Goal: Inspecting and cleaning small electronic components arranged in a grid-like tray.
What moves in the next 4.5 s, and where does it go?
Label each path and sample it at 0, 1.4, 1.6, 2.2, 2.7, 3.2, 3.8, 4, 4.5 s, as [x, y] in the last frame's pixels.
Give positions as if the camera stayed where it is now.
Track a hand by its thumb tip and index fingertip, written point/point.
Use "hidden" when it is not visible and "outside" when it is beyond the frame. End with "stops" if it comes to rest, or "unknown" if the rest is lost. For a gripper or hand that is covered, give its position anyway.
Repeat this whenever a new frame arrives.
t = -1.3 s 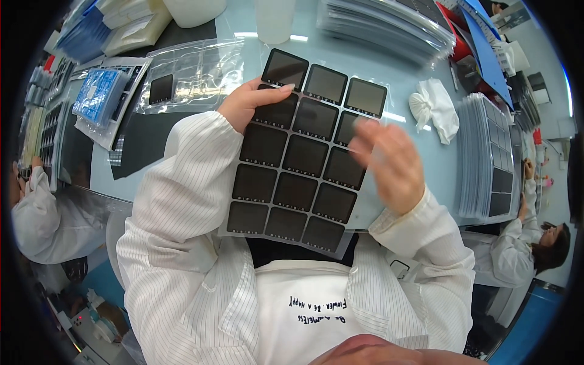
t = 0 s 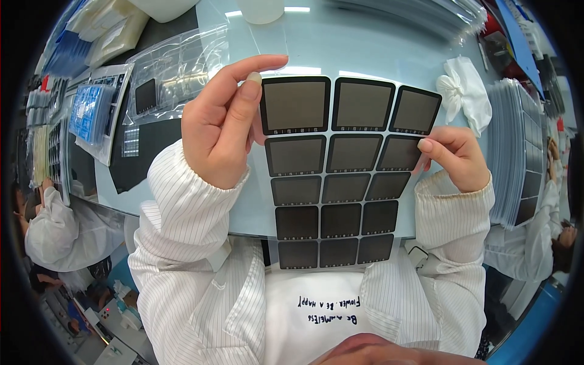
clear sheet with grid of dark panels: [345, 182] [344, 180] [343, 180] [348, 175] [366, 157] [365, 155] [368, 155] [369, 153] [372, 151]
small dark square panel: [340, 220] [342, 225] [341, 226] [348, 225] [363, 197] [358, 196] stops
left hand: [250, 81]/[277, 63] [235, 78]/[259, 60] [231, 79]/[254, 60] [221, 72]/[246, 55] [298, 163]/[291, 160] [297, 160]/[280, 166] [298, 157]/[277, 164] [301, 156]/[281, 164] [299, 156]/[276, 163]
right hand: [423, 143]/[421, 156] [417, 164]/[421, 173] [417, 164]/[419, 173] [428, 148]/[421, 162] [459, 122]/[445, 114] [458, 119]/[455, 99] [461, 120]/[458, 99] stops

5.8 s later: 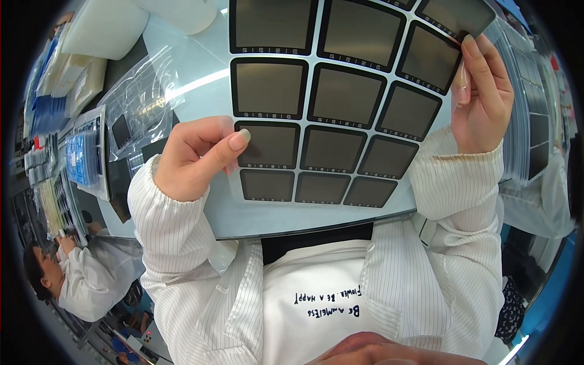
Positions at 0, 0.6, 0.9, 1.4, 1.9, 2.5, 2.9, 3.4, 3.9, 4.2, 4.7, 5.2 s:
clear sheet with grid of dark panels: [345, 96] [342, 93] [342, 91] [367, 74] [373, 72] [372, 71] [374, 69] [375, 68] [382, 71] [381, 72] [379, 75] [376, 78]
small dark square panel: [333, 151] [328, 148] [327, 146] [347, 116] [356, 104] [356, 104] [359, 101] [361, 98] [367, 103] [366, 105] [365, 104] [362, 109]
left hand: [245, 136]/[235, 163] [228, 128]/[227, 154] [224, 124]/[223, 151] [220, 127]/[224, 141] [223, 129]/[230, 133] [231, 132]/[235, 139] [232, 131]/[241, 127] [226, 127]/[238, 95] [232, 139]/[243, 107] [236, 146]/[245, 111] [234, 143]/[243, 109] [229, 139]/[241, 111]
right hand: [477, 56]/[467, 30] [478, 56]/[467, 27] [475, 46]/[468, 34] [500, 41]/[491, 30] [508, 38]/[500, 29] [514, 60]/[505, 35] [513, 60]/[505, 35] [517, 61]/[508, 37] [517, 61]/[506, 36] [516, 60]/[507, 33] [514, 60]/[505, 36] [511, 55]/[500, 32]

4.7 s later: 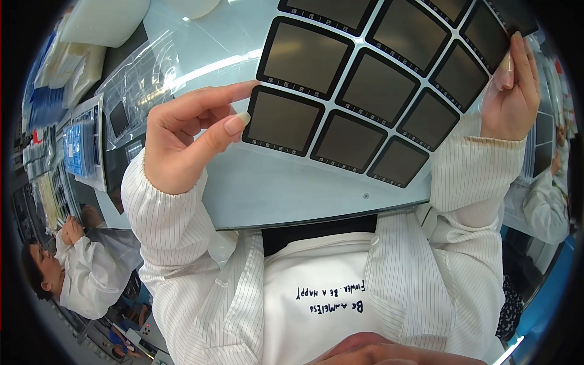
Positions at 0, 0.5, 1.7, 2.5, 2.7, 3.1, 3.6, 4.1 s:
clear sheet with grid of dark panels: [392, 58] [389, 62] [361, 74] [361, 76] [359, 77] [362, 79] [362, 84] [356, 100]
small dark square panel: [378, 88] [375, 93] [350, 116] [349, 121] [349, 123] [351, 127] [353, 136] [350, 148]
left hand: [239, 125]/[248, 91] [233, 122]/[246, 93] [244, 109]/[233, 139] [245, 116]/[237, 138] [246, 120]/[238, 139] [248, 126]/[239, 145] [250, 141]/[239, 152] [265, 171]/[251, 175]
right hand: [523, 55]/[513, 31] [519, 50]/[508, 27] [464, 32]/[452, 16] [461, 26]/[449, 15] [460, 24]/[450, 20] [460, 24]/[449, 20] [457, 33]/[443, 20] [446, 34]/[434, 27]

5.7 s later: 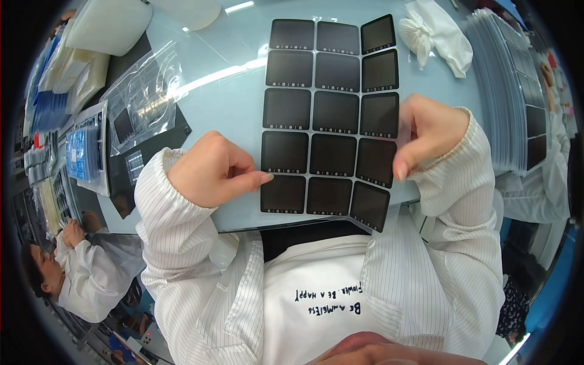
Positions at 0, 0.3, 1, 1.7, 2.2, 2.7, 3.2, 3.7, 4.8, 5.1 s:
clear sheet with grid of dark panels: [335, 113] [314, 87] [295, 84] [320, 71] [301, 79] [305, 77] [314, 77] [307, 109] [313, 97] [309, 105]
small dark square panel: [332, 155] [320, 126] [281, 129] hidden hidden [287, 111] [233, 144] hidden hidden hidden
left hand: [264, 184]/[242, 192] [264, 168]/[232, 174] [290, 133]/[255, 145] [268, 114]/[253, 138] [290, 127]/[262, 145] [284, 121]/[253, 143] [217, 156]/[208, 175] [208, 223]/[207, 230] [228, 278]/[242, 260] [127, 179]/[116, 165]
right hand: [386, 161]/[397, 152] [385, 129]/[376, 120] [321, 136]/[328, 127] [340, 113]/[325, 104] [330, 131]/[317, 118] [357, 129]/[355, 121] [387, 111]/[375, 83] [389, 128]/[371, 94] [399, 119]/[384, 106] [388, 136]/[383, 124]

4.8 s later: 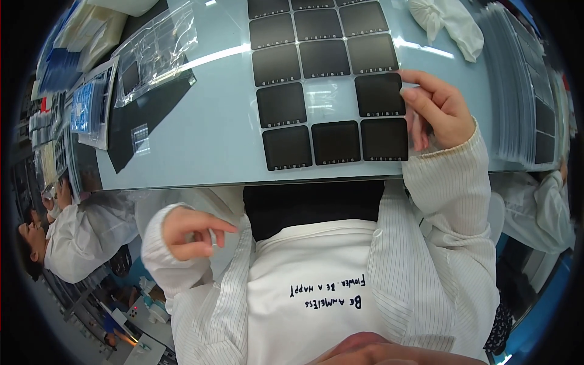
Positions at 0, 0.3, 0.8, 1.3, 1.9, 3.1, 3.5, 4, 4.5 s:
small dark square panel: [130, 78] [130, 78] [130, 78] [130, 78] [137, 68] [114, 79] [120, 68] [75, 136] [92, 253]
clear plastic film: [157, 53] [157, 53] [157, 53] [157, 53] [162, 43] [110, 79] [125, 55] [101, 88] [114, 136]
wadded white wiping cloth: [425, 14] [425, 14] [436, 35] [393, 46] [398, 83] [448, 48] stops
left hand: [212, 240]/[230, 224] [126, 130]/[119, 117] [134, 96]/[119, 90] [138, 85]/[117, 89] [120, 85]/[115, 83] [100, 82]/[109, 76] [144, 68]/[131, 63] [108, 118]/[113, 115] [116, 206]/[113, 206]
right hand: [409, 91]/[395, 79] [396, 107]/[392, 96] [432, 49]/[449, 33] [388, 68]/[396, 45] [388, 107]/[398, 89] [267, 49]/outside [180, 63]/[145, 41] [147, 102]/[102, 80] [154, 215]/[86, 183]

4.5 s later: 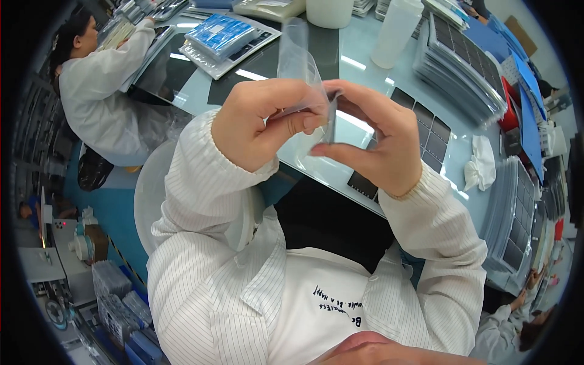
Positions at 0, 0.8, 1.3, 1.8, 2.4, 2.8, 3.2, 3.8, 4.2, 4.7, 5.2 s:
small dark square panel: [332, 117] [412, 150] [437, 166] [413, 172] [402, 171] [404, 171] [419, 174] stops
clear plastic film: [301, 82] [185, 107] [186, 200] [187, 200] [197, 203] hidden hidden hidden hidden hidden hidden
wadded white wiping cloth: [474, 175] [474, 175] [474, 175] [474, 175] [474, 175] [474, 175] [481, 176] [435, 173] [438, 146] [404, 145] [368, 143]
left hand: [306, 119]/[313, 116] [164, 135]/[164, 131] [177, 187]/[175, 195] [177, 190]/[181, 201] [146, 151]/[147, 153] [313, 106]/[317, 102] [369, 106]/[387, 98] [367, 122]/[391, 103] [373, 135]/[397, 113] [374, 131]/[395, 110] [370, 110]/[386, 98]
right hand: [321, 152]/[327, 86] [398, 170]/[422, 110] [428, 176]/[443, 144] [400, 187]/[415, 163] [399, 185]/[411, 171] [396, 187]/[408, 172] [482, 181]/[497, 166] [442, 187]/[451, 168] [435, 158]/[443, 145] [413, 156]/[421, 141] [393, 144]/[401, 128]

